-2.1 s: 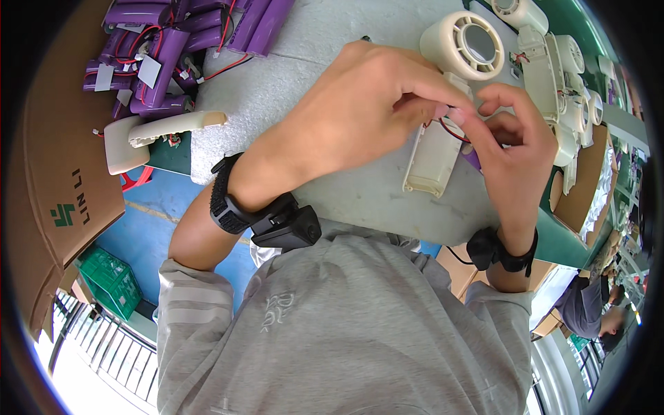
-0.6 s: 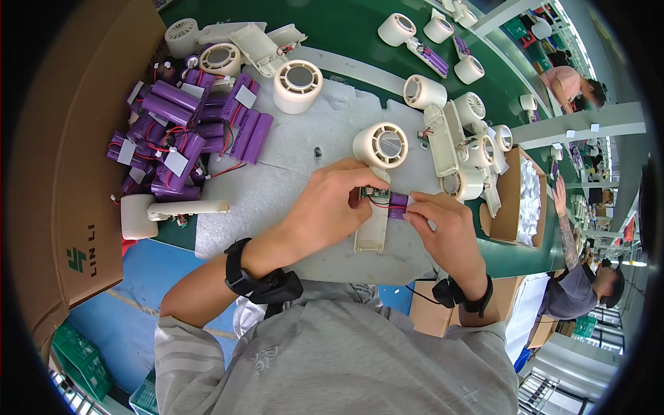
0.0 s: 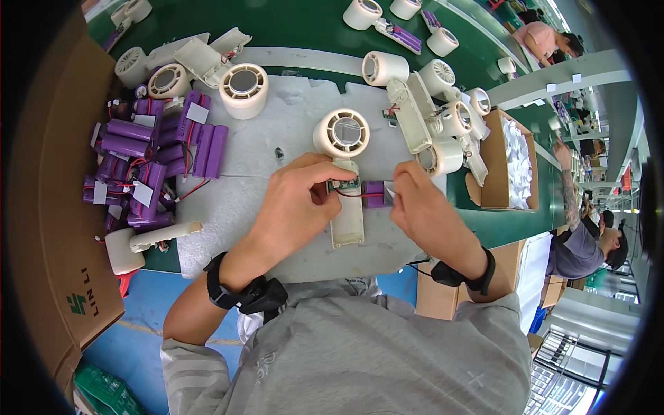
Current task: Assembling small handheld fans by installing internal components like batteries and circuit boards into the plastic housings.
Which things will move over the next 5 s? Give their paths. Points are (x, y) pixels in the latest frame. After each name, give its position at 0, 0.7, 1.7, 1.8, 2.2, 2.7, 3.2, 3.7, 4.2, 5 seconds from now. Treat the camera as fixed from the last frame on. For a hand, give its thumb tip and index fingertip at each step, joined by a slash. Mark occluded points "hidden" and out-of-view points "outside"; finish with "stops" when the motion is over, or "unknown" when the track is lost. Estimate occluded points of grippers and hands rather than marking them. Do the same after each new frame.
white handheld fan housing: (344, 171) (351, 164) (365, 184) (372, 185) (364, 162) (350, 159) (340, 160) (337, 165) (338, 166) (346, 165)
purple battery pack: (380, 194) (382, 199) (382, 199) (382, 199) (382, 199) (389, 224) (390, 224) (357, 232) (352, 218) (353, 215)
white handheld fan housing: (405, 6) (405, 6) (200, 119) (210, 127) (210, 146) stops
left hand: (333, 196)/(348, 177) (336, 192)/(352, 174) (345, 192)/(360, 171) (346, 190)/(361, 169) (343, 189)/(358, 169) (334, 186)/(349, 166) (330, 193)/(346, 167) (333, 193)/(348, 168) (332, 187)/(342, 168) (336, 196)/(344, 172)
right hand: (399, 199)/(398, 191) (429, 3)/outside (251, 154)/(208, 118) (254, 163)/(212, 135) (399, 190)/(371, 142) (385, 228)/(362, 170) (410, 264)/(358, 193) (359, 254)/(346, 213) (357, 247)/(354, 211) (359, 241)/(362, 213)

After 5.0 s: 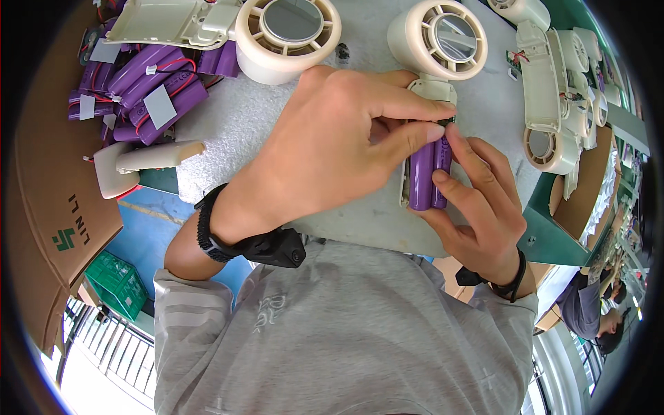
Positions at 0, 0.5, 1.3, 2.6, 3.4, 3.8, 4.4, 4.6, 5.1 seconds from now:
white handheld fan housing: (434, 95) (419, 101) (433, 111) hidden hidden hidden hidden hidden hidden
purple battery pack: (166, 107) (166, 107) (166, 107) (166, 107) (166, 107) (166, 107) (166, 107) (166, 107) (137, 165)
left hand: (415, 137)/(438, 108) (412, 159)/(444, 108) (409, 149)/(436, 103) (427, 134)/(442, 48) (438, 147)/(441, 133) (448, 157)/(453, 141) (465, 116)/(449, 80) (453, 135)/(447, 98) (444, 113)/(452, 95)
right hand: (420, 200)/(441, 174) (428, 200)/(448, 174) (423, 198)/(446, 141) (471, 59)/(493, 3) unknown

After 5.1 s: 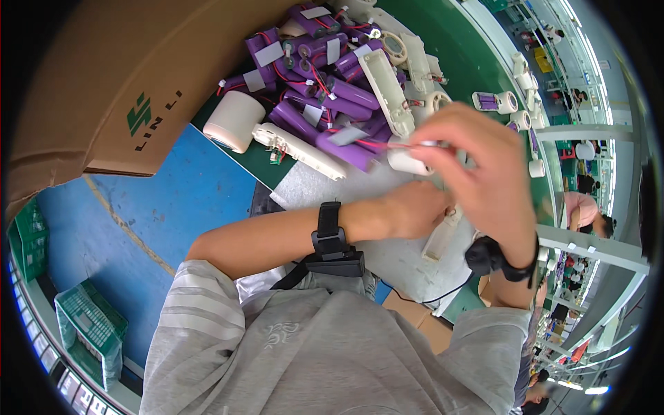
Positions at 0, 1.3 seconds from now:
white handheld fan housing: (446, 220) (461, 210)
purple battery pack: (347, 147) (456, 242)
right hand: (423, 149)/(427, 142) (436, 224)/(452, 232)

